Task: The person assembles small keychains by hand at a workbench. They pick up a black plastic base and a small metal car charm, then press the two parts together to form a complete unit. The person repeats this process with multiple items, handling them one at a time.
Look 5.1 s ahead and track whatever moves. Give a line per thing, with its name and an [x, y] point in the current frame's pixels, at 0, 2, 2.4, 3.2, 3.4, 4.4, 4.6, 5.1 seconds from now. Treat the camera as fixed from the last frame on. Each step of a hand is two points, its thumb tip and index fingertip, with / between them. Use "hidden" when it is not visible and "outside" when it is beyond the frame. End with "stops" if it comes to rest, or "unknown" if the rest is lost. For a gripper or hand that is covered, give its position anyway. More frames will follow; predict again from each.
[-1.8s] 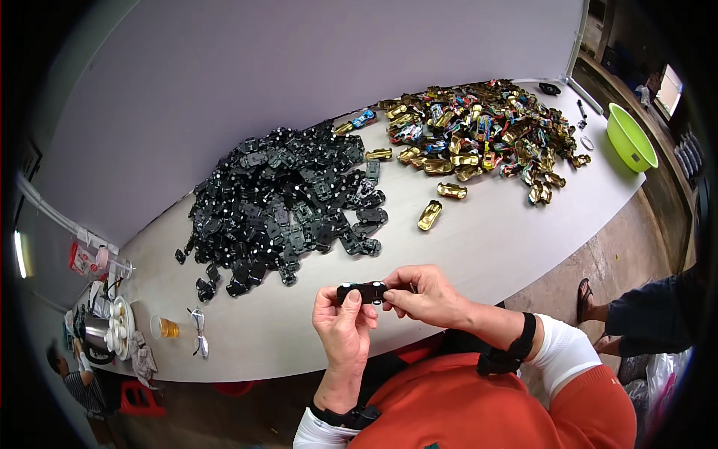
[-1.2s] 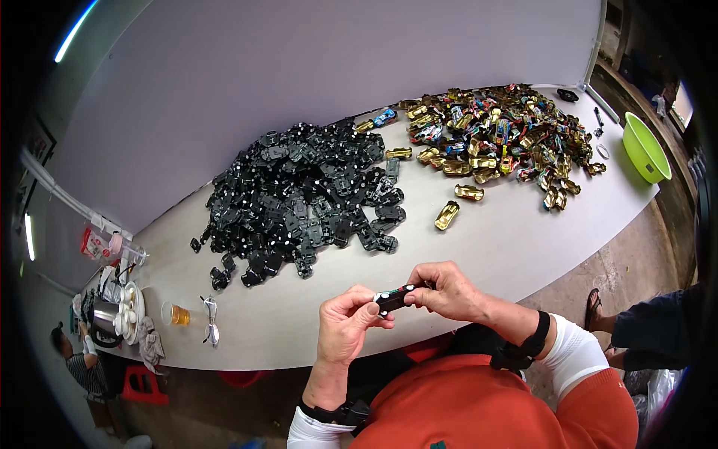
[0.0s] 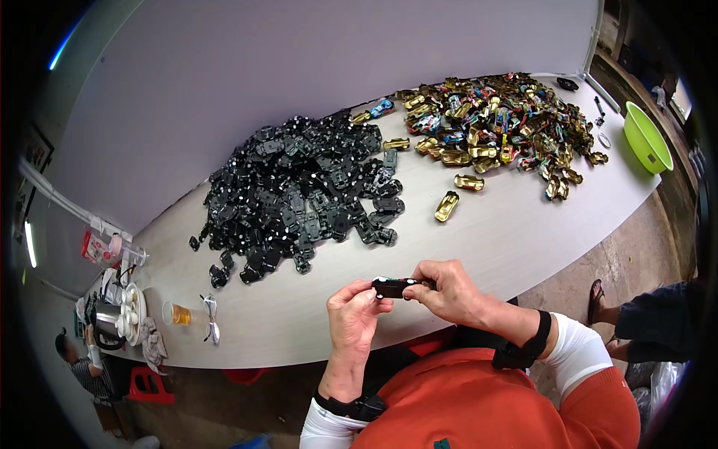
green and gold car shell: [447, 205] [447, 205] [444, 206] [446, 231] [446, 230] [446, 228] [441, 234] [440, 236]
black plastic car base: hidden [395, 244] [382, 273] [386, 287] [383, 285] [388, 288] [380, 289] [374, 289]
left hand: [370, 290]/[375, 281] [387, 277]/[386, 261] [377, 278]/[378, 263] [378, 291]/[383, 277] [374, 290]/[381, 273] [375, 294]/[388, 274] [371, 294]/[383, 276] [368, 299]/[372, 275]
right hand: [407, 290]/[418, 290] [405, 260]/[406, 243] [451, 224]/[443, 214] [452, 216]/[451, 213] [459, 210]/[459, 208] [449, 234]/[449, 220] [460, 217]/[460, 204] [450, 246]/[447, 232]

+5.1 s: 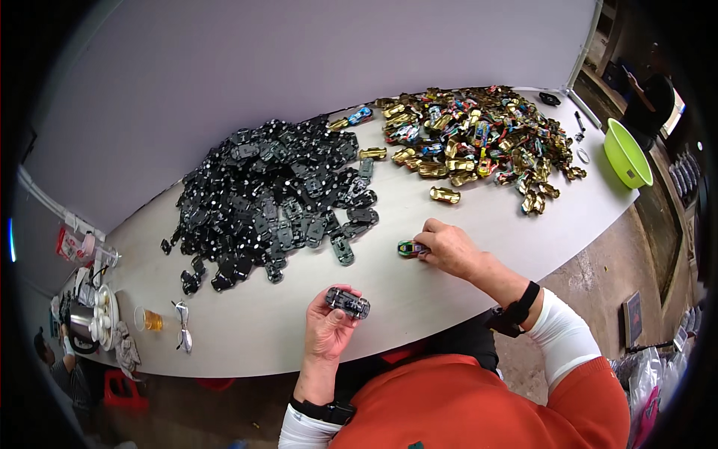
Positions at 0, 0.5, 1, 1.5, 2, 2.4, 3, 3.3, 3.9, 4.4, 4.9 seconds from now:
green and gold car shell: [414, 248] [387, 283] [377, 302] [359, 313] [357, 317] [362, 326] [363, 318] [363, 307] [347, 295] stops
black plastic car base: [348, 302] [331, 308] [338, 311] [346, 315] [353, 320] [357, 328] [362, 322] [365, 314] [335, 296] [341, 301] [344, 302]
small black-handled pry tool: hidden [414, 282] [406, 298] [394, 313] [398, 316] [401, 318] [407, 322] [399, 314] [382, 312] [369, 311] hidden
left hand: [342, 312]/[346, 287] [330, 322]/[325, 290] [346, 328]/[336, 293] [363, 334]/[350, 302] [368, 335]/[356, 302] [371, 347]/[364, 310] [375, 335]/[367, 297] [371, 319]/[358, 301] [323, 290]/[332, 282] [335, 296]/[341, 289] [345, 299]/[342, 295]
right hand: [424, 258]/[421, 244] [387, 297]/[380, 282] [377, 321]/[376, 300] [374, 333]/[367, 303] [377, 340]/[350, 300] [383, 345]/[360, 320] [379, 341]/[368, 299] [379, 323]/[367, 303] [378, 298]/[369, 295] [374, 308]/[363, 304] [370, 299]/[368, 302]

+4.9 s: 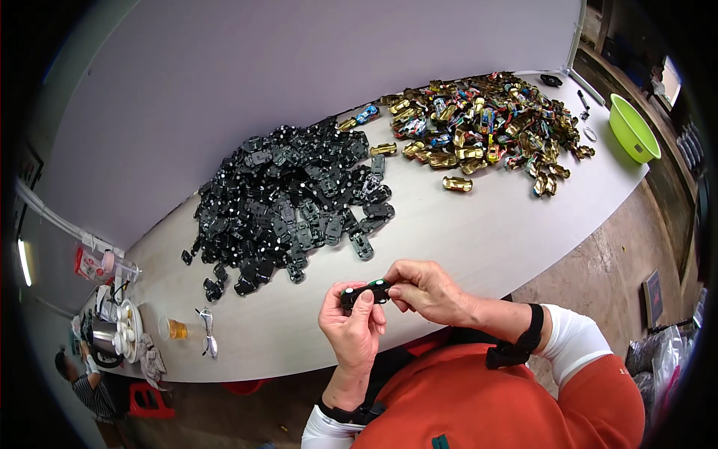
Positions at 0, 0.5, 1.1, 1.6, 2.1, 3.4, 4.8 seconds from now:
green and gold car shell: [370, 287] [371, 280] [392, 299] [397, 300] [402, 308] hidden hidden
black plastic car base: [366, 294] [368, 286] [388, 305] [392, 306] [397, 313] hidden hidden
yellow, red and gold car shell: [457, 184] [457, 184] [457, 184] [457, 184] [457, 184] [446, 230] [437, 233]
left hand: [366, 291]/[363, 287] [368, 281]/[364, 280] [391, 304]/[395, 298] [394, 304]/[399, 301] [404, 318]/[409, 314] [369, 242]/[348, 237] [374, 272]/[376, 256]
right hand: [391, 289]/[389, 292] [394, 286]/[392, 290] [412, 302]/[405, 303] [411, 302]/[410, 304] [425, 271]/[419, 277] [446, 219]/[447, 216] [444, 242]/[439, 230]

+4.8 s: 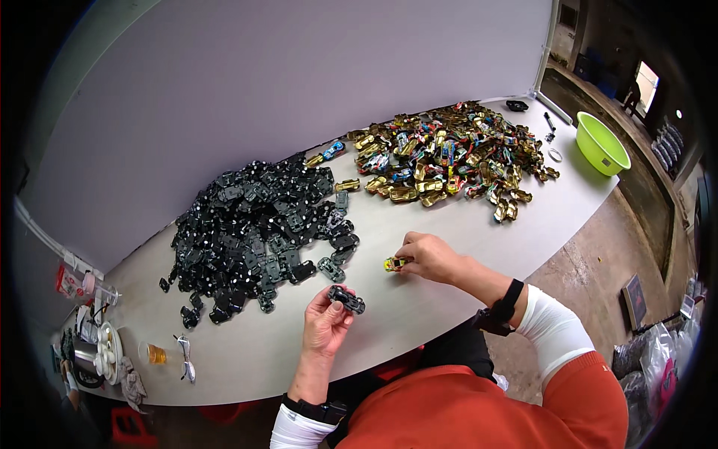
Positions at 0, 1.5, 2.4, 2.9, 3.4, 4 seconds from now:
yellow, red and gold car shell: [398, 264] [371, 286] [353, 305] [344, 319] [352, 333] [341, 312]
black plastic car base: [347, 300] [319, 309] [333, 312] [337, 319] [348, 335] [328, 314]
small black-handled pry tool: hidden [391, 275] [377, 305] hidden hidden hidden
left hand: [338, 302]/[340, 287] [312, 319]/[307, 288] [338, 325]/[329, 294] [351, 334]/[338, 302] [359, 349]/[351, 316] [323, 309]/[321, 301]
right hand: [406, 272]/[401, 261] [369, 296]/[370, 282] [355, 324]/[356, 298] [357, 337]/[346, 314] [365, 350]/[363, 334] [364, 299]/[351, 302]

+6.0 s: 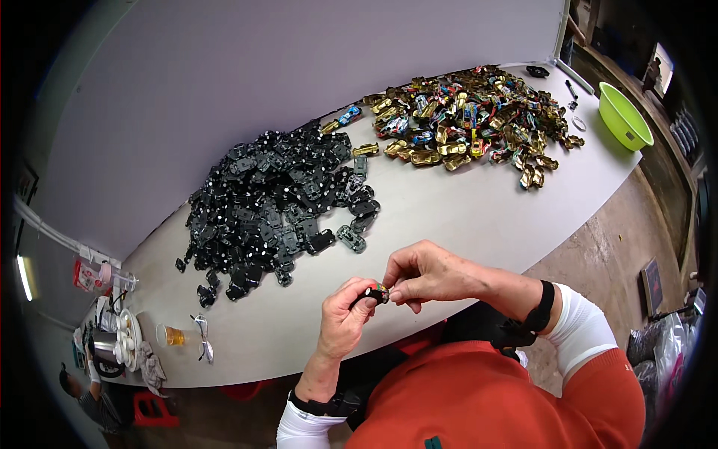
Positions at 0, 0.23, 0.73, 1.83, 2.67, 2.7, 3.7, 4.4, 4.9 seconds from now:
black plastic car base: [351, 238] [351, 238] [351, 238] [351, 238] [370, 264] [373, 266] [361, 287] [370, 288] [345, 289]
blue and gold car shell: hidden hidden hidden hidden [418, 203] [418, 203] [412, 229] [415, 237] [382, 269]
left hand: [376, 296]/[380, 289] [377, 296]/[381, 287] [382, 291]/[389, 285] [397, 355]/[400, 345] [372, 280]/[361, 267] [375, 282]/[363, 270] [357, 287]/[359, 261] [363, 287]/[371, 265] [346, 294]/[345, 270]
right hand: [392, 296]/[391, 293] [389, 292]/[393, 287] [397, 287]/[394, 287] [486, 185]/[491, 167] [385, 255]/[386, 263] [382, 257]/[384, 265] [420, 227]/[426, 230] [422, 232]/[425, 221] [391, 274]/[382, 261]

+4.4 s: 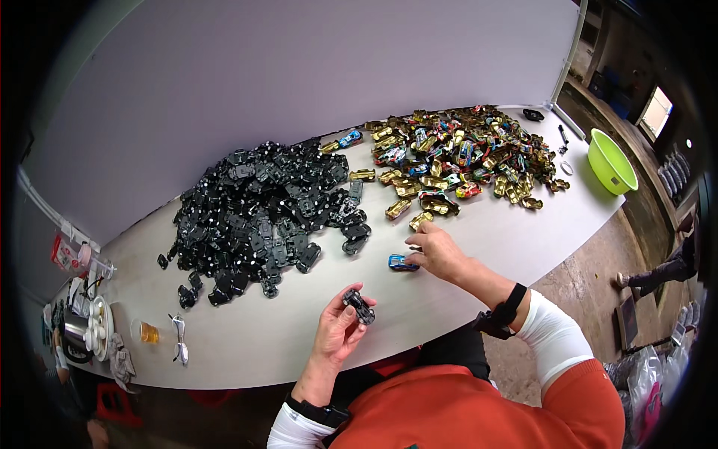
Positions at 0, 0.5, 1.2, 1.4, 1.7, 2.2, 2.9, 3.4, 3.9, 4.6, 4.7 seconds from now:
black plastic car base: [359, 306] [337, 305] [351, 309] [353, 309] [359, 318] [360, 322] [359, 303] [357, 293] [360, 308] [375, 313] [375, 313]
blue and gold car shell: [403, 263] [376, 290] [366, 299] [361, 302] [359, 312] [364, 318] [369, 301] [364, 289] [365, 298] [377, 307] [377, 307]
small black-handled pry tool: hidden [406, 284] [395, 300] [392, 307] [391, 303] [390, 296] [386, 298] [383, 300] hidden hidden hidden
left hand: [351, 305]/[359, 286] [336, 311]/[336, 287] [356, 317]/[350, 289] [363, 323]/[356, 294] [366, 328]/[359, 300] [355, 311]/[354, 298] [350, 297]/[348, 293] [355, 289]/[346, 287] [362, 306]/[367, 299] [377, 315]/[382, 310] [375, 315]/[381, 310]
right hand: [409, 259]/[413, 248] [382, 295]/[374, 282] [377, 313]/[370, 299] [375, 318]/[362, 290] [376, 330]/[354, 299] [372, 310]/[371, 289] [381, 313]/[382, 307] [384, 300]/[383, 298] [393, 298]/[390, 302] [387, 309]/[390, 306] [388, 309]/[388, 307]

